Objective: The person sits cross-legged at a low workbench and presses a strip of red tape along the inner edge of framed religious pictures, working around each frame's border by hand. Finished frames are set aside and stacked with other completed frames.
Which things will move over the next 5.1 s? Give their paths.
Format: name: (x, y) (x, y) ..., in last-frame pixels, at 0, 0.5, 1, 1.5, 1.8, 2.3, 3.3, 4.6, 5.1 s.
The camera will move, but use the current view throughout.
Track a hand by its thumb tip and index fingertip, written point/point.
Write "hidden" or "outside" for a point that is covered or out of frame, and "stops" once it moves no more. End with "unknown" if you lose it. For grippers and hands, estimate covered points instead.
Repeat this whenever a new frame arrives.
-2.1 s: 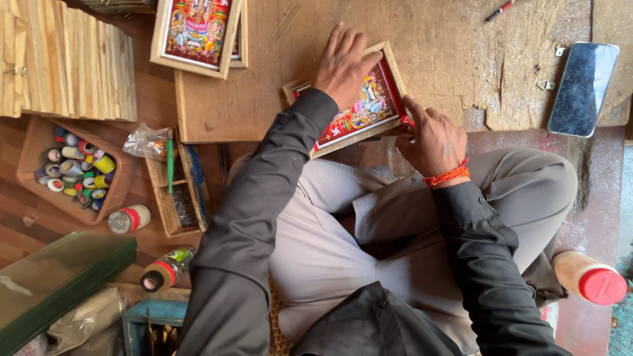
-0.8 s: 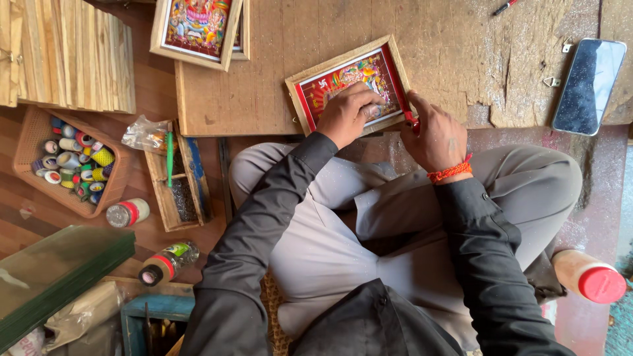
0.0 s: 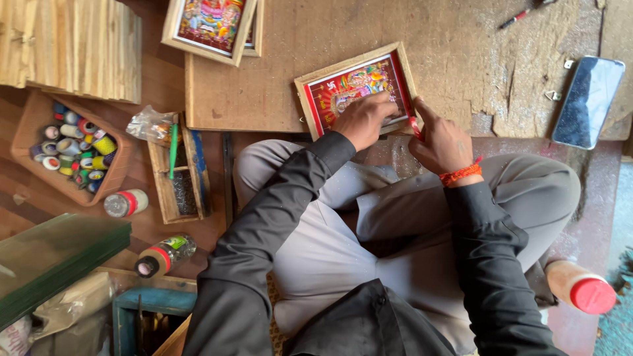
wooden framed deity picture: (356, 97) (357, 97) (360, 92) outside outside hidden hidden hidden hidden
wooden framed deity picture: (210, 20) (210, 20) (210, 20) (210, 20) outside outside (371, 99) (368, 95) (367, 95)
red tape roll: (416, 129) (411, 137) (429, 124) (421, 121) (413, 122) (423, 117) (421, 109) (428, 124) (427, 122)
small clear glass strip: (393, 121) (283, 72) stops
left hand: (380, 116)/(391, 114) (275, 75)/(274, 68) (346, 142)/(352, 134) outside (246, 36)/(228, 17) (273, 24)/(282, 26) (410, 129)/(407, 115) (399, 52)/(395, 51) (398, 52)/(394, 48)
right hand: (418, 141)/(416, 97) (408, 144)/(412, 105) (429, 122)/(443, 87) (420, 117)/(437, 82) (410, 121)/(426, 84) (424, 115)/(447, 77) (417, 111)/(455, 75) (429, 126)/(421, 105) (430, 127)/(421, 107)

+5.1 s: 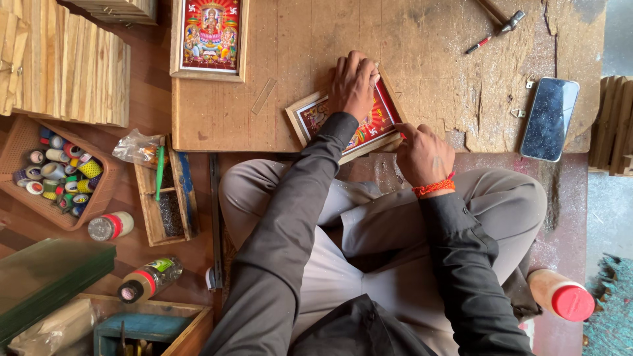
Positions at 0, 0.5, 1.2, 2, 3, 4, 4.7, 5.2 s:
wooden framed deity picture: (347, 116) (348, 117) (348, 119) (350, 120) (350, 120) (364, 124) (350, 118) (349, 118)
red tape roll: (404, 140) (405, 138) (405, 136) (408, 136) (406, 139) (425, 125) (403, 123) (409, 152)
small clear glass strip: (264, 96) (264, 96) (264, 96) (335, 118) (326, 68) (305, 65) stops
left hand: (374, 76)/(370, 72) (375, 104)/(386, 106) (365, 96)/(375, 75) (333, 110)/(339, 104) (324, 93)/(322, 72) (341, 157)/(347, 149) (390, 132)/(391, 129) (381, 78)/(373, 78)
right hand: (407, 145)/(397, 126) (397, 145)/(406, 114) (401, 141)/(404, 116) (404, 144)/(404, 116) (405, 144)/(406, 113) (424, 121)/(449, 92) (402, 126)/(412, 104) (407, 151)/(406, 143)

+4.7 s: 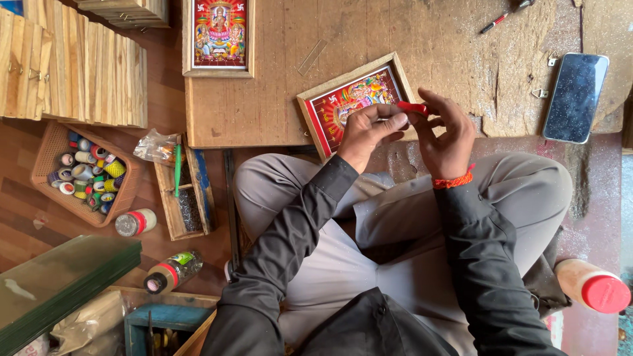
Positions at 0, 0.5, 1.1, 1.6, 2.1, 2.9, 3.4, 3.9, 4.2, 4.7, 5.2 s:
wooden framed deity picture: (358, 107) (358, 107) (357, 106) (358, 109) (360, 111) (360, 111) (357, 105) (356, 105) (355, 107) (356, 108) outside
red tape roll: (412, 109) (421, 139) (414, 134) (416, 132) (417, 129) (416, 129) (417, 130) (417, 130) (416, 131) (411, 136) (418, 129)
small clear glass strip: (313, 57) (313, 57) (313, 57) (313, 57) (313, 57) (314, 52) (392, 127) (393, 128) (390, 124) hidden hidden
left hand: (400, 119)/(401, 116) (390, 65)/(382, 65) (391, 65)/(383, 70) (383, 72)/(387, 65) (389, 102)/(397, 97) (312, 63)/(300, 50) (386, 126)/(392, 118) (393, 121)/(399, 118) (387, 120)/(394, 115) (356, 153)/(352, 136) (311, 41)/(326, 7)
right hand: (412, 112)/(421, 89) (418, 138)/(417, 130) (414, 141)/(410, 118) (409, 137)/(420, 105) (411, 140)/(416, 108) (412, 142)/(416, 106) (414, 141)/(416, 106) (417, 139)/(415, 107) (416, 142)/(416, 107) (407, 145)/(411, 114) (418, 126)/(437, 90)

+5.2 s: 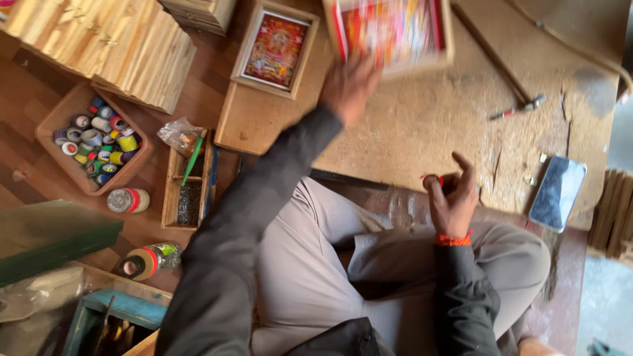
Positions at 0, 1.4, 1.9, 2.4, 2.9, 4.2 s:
wooden framed deity picture: (388, 25) (379, 6) hidden hidden hidden hidden
wooden framed deity picture: (275, 48) (358, 65) (389, 151) stops
red tape roll: (432, 181) (446, 179) (437, 173) (433, 171) (446, 179) (437, 175)
left hand: (357, 85)/(378, 62) (325, 113)/(324, 108) (387, 194)/(385, 182) (424, 180)/(423, 170) (423, 141)/(418, 144) (413, 112)/(408, 105)
right hand: (433, 178)/(456, 153) (449, 173)/(477, 153) (439, 173)/(464, 152) (433, 174)/(441, 157) (442, 175)/(446, 176) (437, 177)/(433, 162)

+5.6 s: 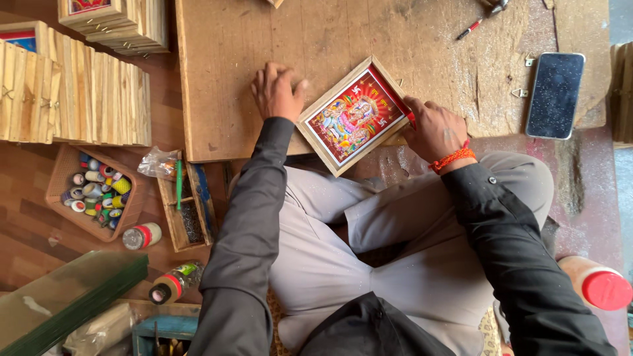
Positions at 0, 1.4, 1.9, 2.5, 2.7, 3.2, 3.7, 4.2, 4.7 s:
wooden framed deity picture: (356, 116) (355, 115) (355, 112) (354, 115) (352, 114) (343, 118) (352, 108) stops
red tape roll: (411, 119) (413, 119) (414, 119) (430, 111) (428, 102) (429, 99) (404, 97) (414, 108) (409, 125)
small clear glass strip: (300, 83) (295, 97) (393, 117) hidden hidden hidden hidden hidden hidden
left hand: (303, 84)/(293, 76) (299, 96)/(294, 90) (392, 118)/(398, 110) (358, 96)/(361, 88) (326, 97)/(334, 91) (330, 159)/(326, 138) (404, 128)/(398, 120) (395, 79)/(387, 80) (383, 69)/(374, 70)
right hand: (404, 129)/(407, 98) (406, 128)/(407, 99) (414, 126)/(409, 97) (425, 110)/(427, 78) (426, 102)/(439, 65) (423, 98)/(437, 61) (403, 103)/(416, 64) (408, 108)/(414, 103) (412, 131)/(404, 118)

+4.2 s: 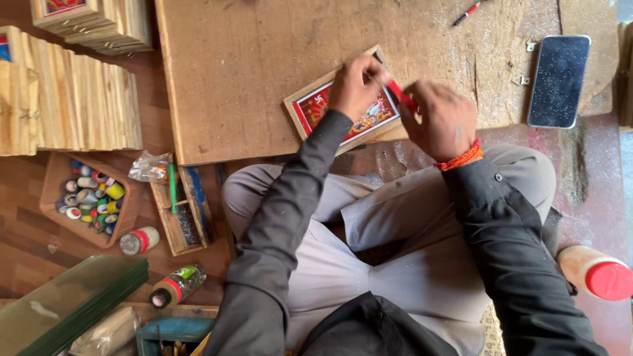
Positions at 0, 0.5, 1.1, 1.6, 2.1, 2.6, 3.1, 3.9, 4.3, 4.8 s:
wooden framed deity picture: (346, 102) (344, 100) (343, 100) (346, 105) (347, 106) (347, 103) (342, 103) (343, 102) (341, 104) (344, 89)
red tape roll: (408, 103) (404, 120) (402, 120) (406, 122) (407, 125) (405, 123) (404, 122) (404, 119) (405, 119) (413, 126)
small clear glass strip: hidden hidden hidden hidden hidden hidden hidden (380, 120) (270, 109) hidden
left hand: (388, 71)/(381, 73) (376, 60)/(366, 63) (375, 58)/(367, 59) (370, 88)/(381, 88) (348, 70)/(372, 63) (339, 91)/(339, 76) (319, 119)/(315, 115) (365, 117)/(379, 112) (266, 110)/(265, 100) (303, 125)/(296, 110)
right hand: (402, 104)/(408, 98) (407, 126)/(399, 112) (403, 126)/(397, 111) (395, 132)/(401, 98) (401, 134)/(403, 97) (401, 134)/(400, 95) (398, 134)/(399, 93) (406, 125)/(399, 93) (406, 124)/(404, 94) (408, 124)/(409, 95)

